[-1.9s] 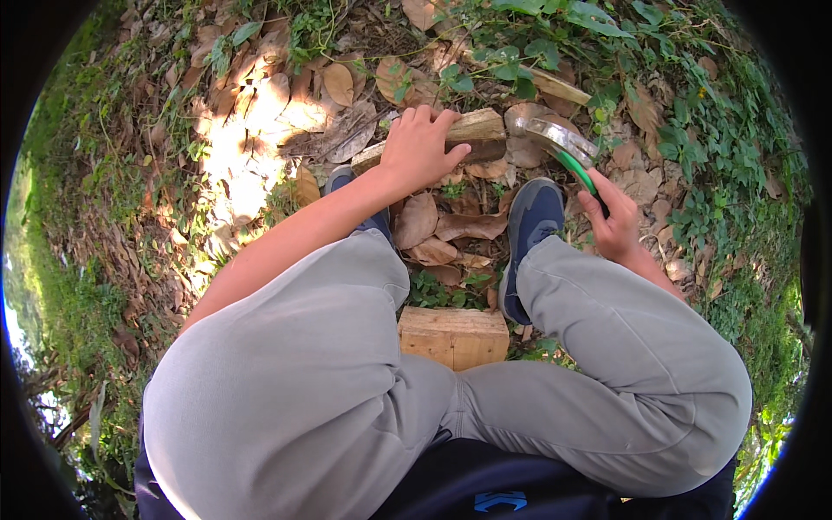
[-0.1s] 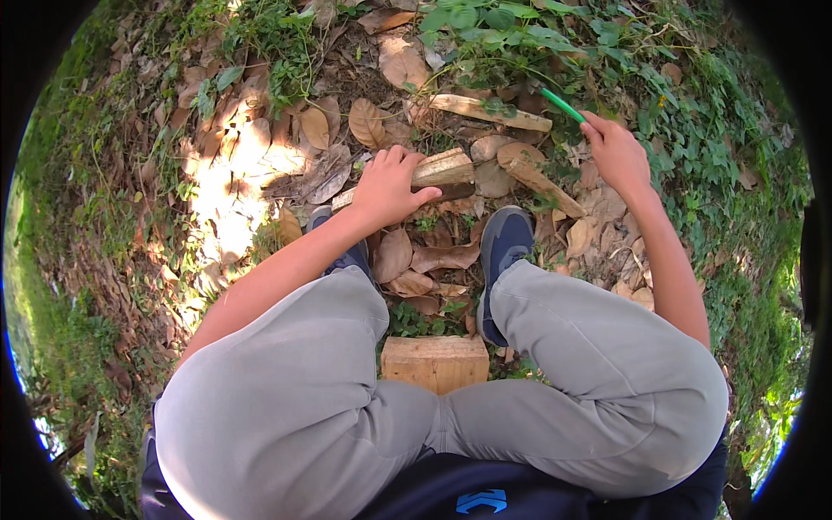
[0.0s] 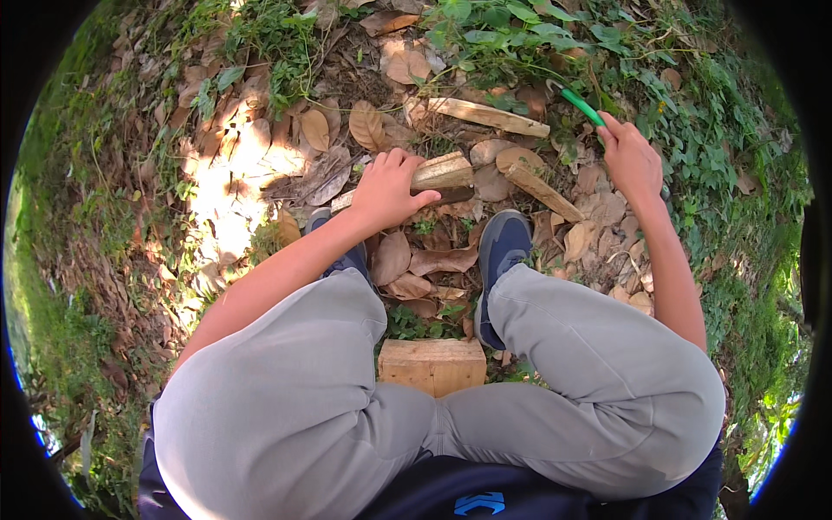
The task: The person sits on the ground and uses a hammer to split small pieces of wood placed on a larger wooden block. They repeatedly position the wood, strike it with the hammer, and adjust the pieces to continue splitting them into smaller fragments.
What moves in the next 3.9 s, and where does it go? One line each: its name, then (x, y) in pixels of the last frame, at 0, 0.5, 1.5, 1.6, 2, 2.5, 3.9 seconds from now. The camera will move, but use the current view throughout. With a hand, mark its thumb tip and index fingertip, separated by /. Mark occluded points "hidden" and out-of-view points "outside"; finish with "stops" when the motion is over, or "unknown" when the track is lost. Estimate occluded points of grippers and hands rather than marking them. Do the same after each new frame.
green-handled claw hammer: (588, 112) (671, 111) (640, 147) (638, 146) (590, 129) (536, 53) (584, 146)
right hand: (604, 126)/(602, 115) (680, 125)/(680, 122) (652, 164)/(643, 167) (649, 163)/(640, 165) (610, 138)/(605, 125) (561, 72)/(555, 66) (610, 145)/(611, 138)

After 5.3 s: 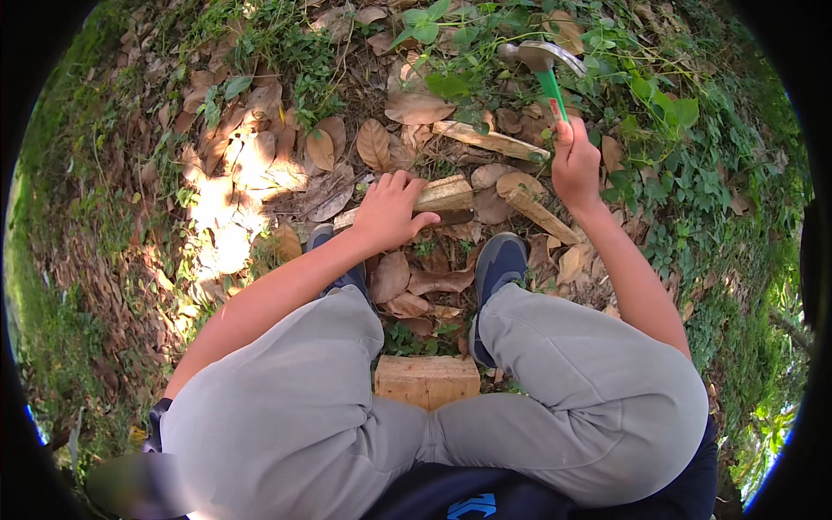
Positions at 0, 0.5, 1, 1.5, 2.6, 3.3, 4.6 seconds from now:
green-handled claw hammer: (554, 96) (538, 90) (509, 103) (495, 105) (494, 108) (539, 106) (508, 91)
right hand: (551, 123)/(551, 128) (550, 114)/(553, 123) (521, 118)/(531, 127) (520, 138)/(527, 135) (509, 135)/(522, 143) (549, 126)/(552, 142) (517, 102)/(530, 119)

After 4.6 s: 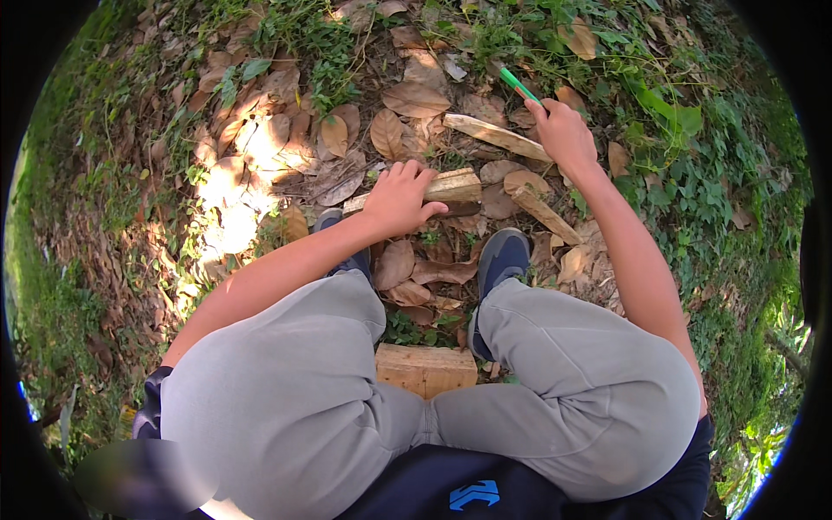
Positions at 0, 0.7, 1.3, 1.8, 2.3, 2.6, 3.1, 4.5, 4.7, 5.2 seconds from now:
green-handled claw hammer: (521, 90) (572, 102) (563, 102) (563, 121) (561, 141) (600, 117) (716, 111) (646, 141) (734, 157) (492, 110)
right hand: (530, 101)/(541, 119) (574, 101)/(578, 124) (568, 110)/(567, 136) (572, 124)/(576, 156) (574, 144)/(584, 176) (609, 132)/(610, 161) (704, 131)/(690, 146) (655, 149)/(641, 169) (735, 154)/(726, 159) (528, 158)/(531, 135)

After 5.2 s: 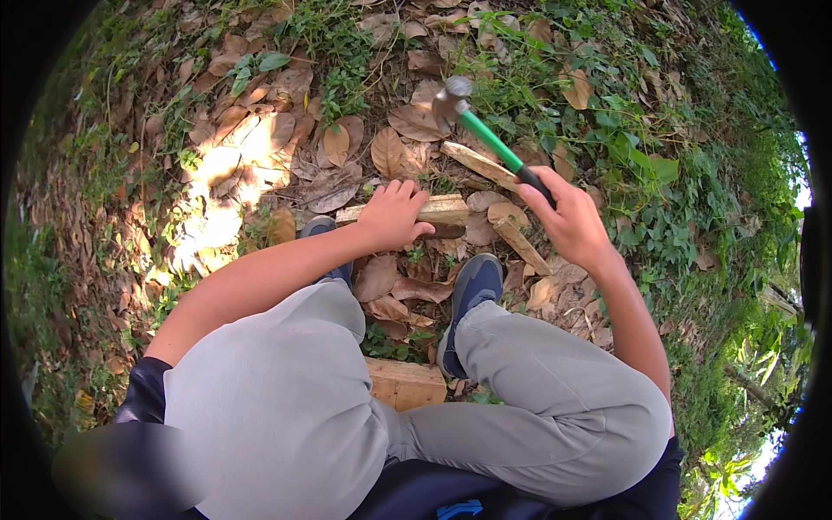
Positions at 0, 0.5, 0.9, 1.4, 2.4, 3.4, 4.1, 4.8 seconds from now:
green-handled claw hammer: (498, 147) (547, 136) (575, 169) (610, 218) (687, 493) hidden (678, 289) (647, 246)
left hand: (430, 230)/(424, 196) (430, 230)/(427, 195) (423, 228)/(423, 194) (425, 232)/(426, 196) (416, 228)/(424, 194) (422, 233)/(430, 200) (413, 228)/(423, 193) (407, 235)/(419, 199)
right hand: (523, 195)/(528, 174) (561, 157)/(576, 157) (722, 360)/(725, 363) (616, 247)/(622, 246) (679, 499)/(675, 501) (758, 389)/(754, 400) (679, 331)/(678, 333) (754, 430)/(741, 444)

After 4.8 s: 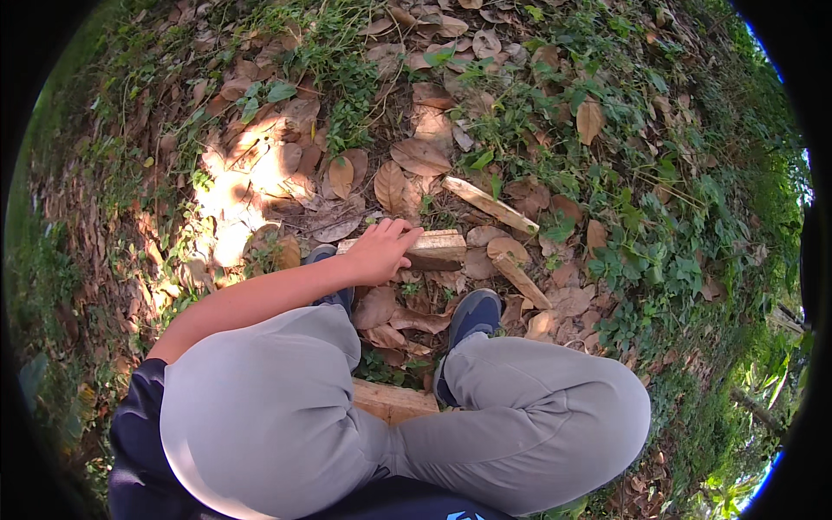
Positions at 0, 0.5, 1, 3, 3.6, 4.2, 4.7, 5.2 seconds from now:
green-handled claw hammer: (648, 280) (620, 247) (770, 330) (749, 88) (495, 211) (503, 259) (504, 222) (506, 190)
large split log with dark bark: (408, 250) (408, 250) (408, 250) (408, 250) (408, 250) (407, 221) stops
left hand: (408, 265)/(422, 230) (408, 261)/(424, 227) (425, 263)/(442, 229) (414, 258)/(429, 224) (412, 258)/(426, 229) (395, 225)/(401, 197) (395, 224)/(408, 190) (407, 195)/(408, 168)
right hand: (750, 457)/(737, 471) (637, 278)/(643, 289) (765, 331)/(762, 344) (754, 104)/(748, 127) (517, 245)/(527, 237) (502, 292)/(514, 290) (490, 244)/(495, 242) (507, 221)/(522, 207)

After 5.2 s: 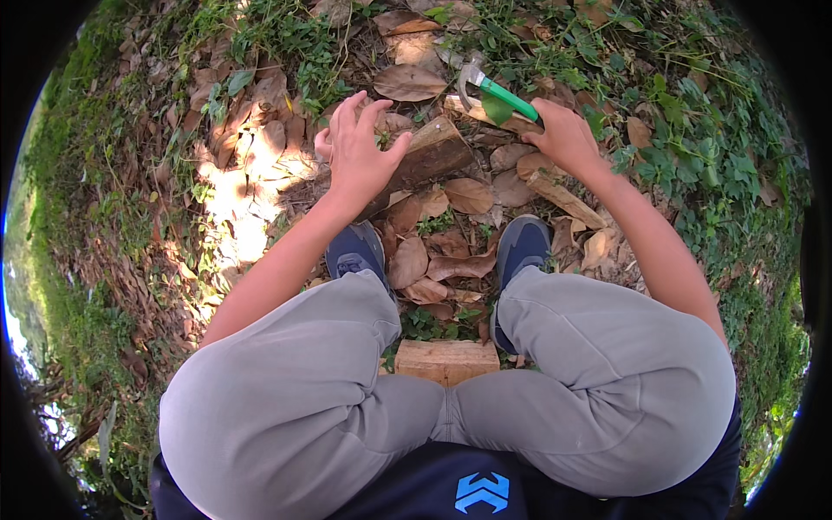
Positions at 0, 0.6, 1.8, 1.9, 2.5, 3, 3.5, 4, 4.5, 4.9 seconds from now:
green-handled claw hammer: (514, 101) (551, 102) (521, 121) (521, 121) (592, 118) (500, 139) (510, 97) (461, 89) (448, 134) (533, 80)
long pale split wood stick: (497, 116) (497, 116) (497, 116) (502, 125) (521, 108) (427, 153) (358, 140) (405, 146) (390, 149) (393, 134)
left hand: (400, 139)/(390, 110) (428, 182)/(430, 170) (413, 174)/(412, 160) (414, 177)/(414, 163) (438, 184)/(436, 162) (449, 173)/(450, 147) (388, 145)/(368, 132) (432, 173)/(407, 144) (430, 166)/(405, 140) (418, 160)/(394, 117)
right hand: (525, 135)/(538, 116) (541, 141)/(562, 136) (536, 141)/(535, 120) (538, 139)/(536, 119) (564, 154)/(575, 130) (487, 185)/(508, 179) (480, 148)/(505, 132) (464, 123)/(471, 112) (453, 148)/(460, 137) (495, 117)/(520, 113)

